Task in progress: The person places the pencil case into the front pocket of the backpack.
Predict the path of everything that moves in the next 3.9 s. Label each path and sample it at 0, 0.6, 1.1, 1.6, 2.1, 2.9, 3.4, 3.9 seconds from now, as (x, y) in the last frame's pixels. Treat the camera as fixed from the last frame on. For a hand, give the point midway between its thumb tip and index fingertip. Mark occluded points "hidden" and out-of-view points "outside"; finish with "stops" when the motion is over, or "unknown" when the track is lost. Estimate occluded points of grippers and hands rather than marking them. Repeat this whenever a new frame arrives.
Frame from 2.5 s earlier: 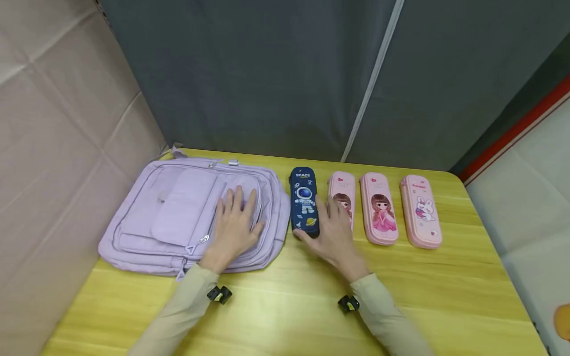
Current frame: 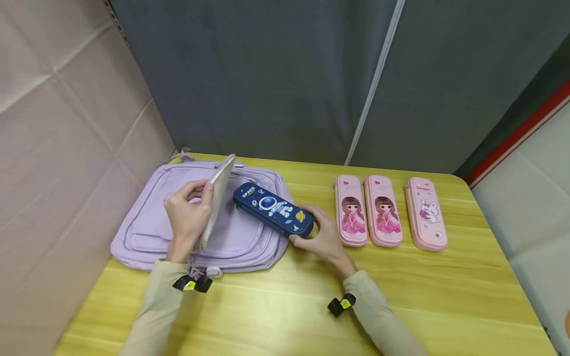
navy astronaut pencil case: (273, 209) (245, 225) (226, 226) (214, 224) stops
left hand: (206, 182) (196, 178) stops
right hand: (294, 222) (267, 230) (253, 232) (241, 229) (237, 229) (304, 210) (348, 213) (353, 230)

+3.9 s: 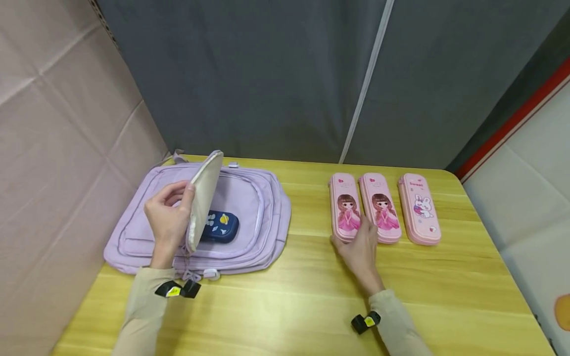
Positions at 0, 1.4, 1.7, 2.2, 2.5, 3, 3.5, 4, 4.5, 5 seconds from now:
pink princess pencil case: (346, 207) (294, 193) (274, 199) (256, 201) (247, 200) (242, 197) (227, 196) (222, 192) (220, 192) (224, 196)
right hand: (349, 227) (315, 215) (298, 217) (281, 215) (275, 212) (272, 204) (257, 199) (250, 195) (244, 197) (254, 195)

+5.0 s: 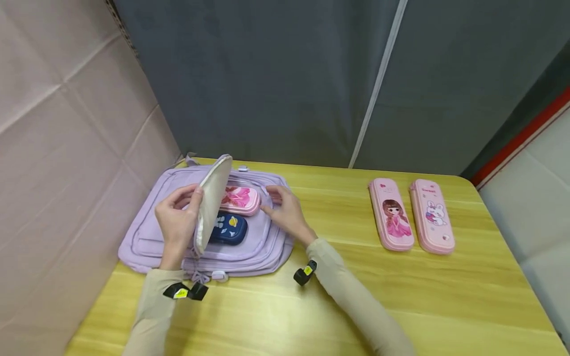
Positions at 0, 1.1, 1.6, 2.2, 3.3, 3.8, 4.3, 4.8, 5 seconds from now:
pink princess pencil case: (391, 214) (391, 214) (388, 210) (389, 210) (364, 198) (337, 201) (313, 205) (286, 217) (274, 222)
right hand: (263, 198) (357, 196) (389, 215) (399, 235) (384, 222) (359, 223) (339, 226) (316, 234) (304, 236)

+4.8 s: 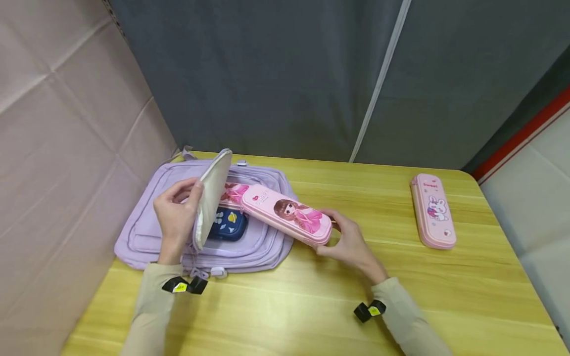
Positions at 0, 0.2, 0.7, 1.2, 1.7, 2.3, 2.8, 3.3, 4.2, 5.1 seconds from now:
pink princess pencil case: (286, 215) (274, 220) (257, 221) (246, 218) (229, 216) (222, 216) stops
left hand: (197, 181) (197, 178) (192, 173) (197, 171) (196, 171) (201, 172) (206, 174) (203, 175) stops
right hand: (316, 232) (304, 234) (289, 228) (280, 221) (260, 222) (242, 222) (235, 219) (236, 221) (320, 204) (429, 212)

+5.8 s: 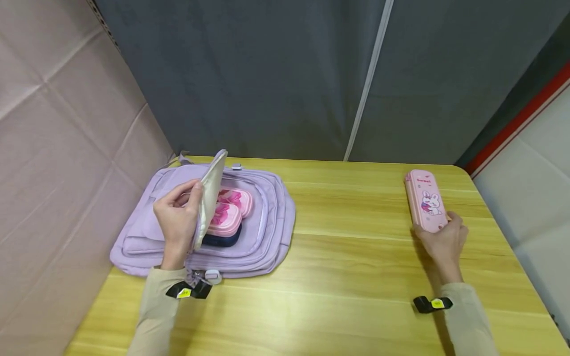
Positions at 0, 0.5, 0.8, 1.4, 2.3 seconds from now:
pink bunny pencil case: (427, 204) (423, 198) (406, 191) (356, 188) (298, 193)
right hand: (436, 221) (434, 218) (420, 212) (384, 206) (328, 204)

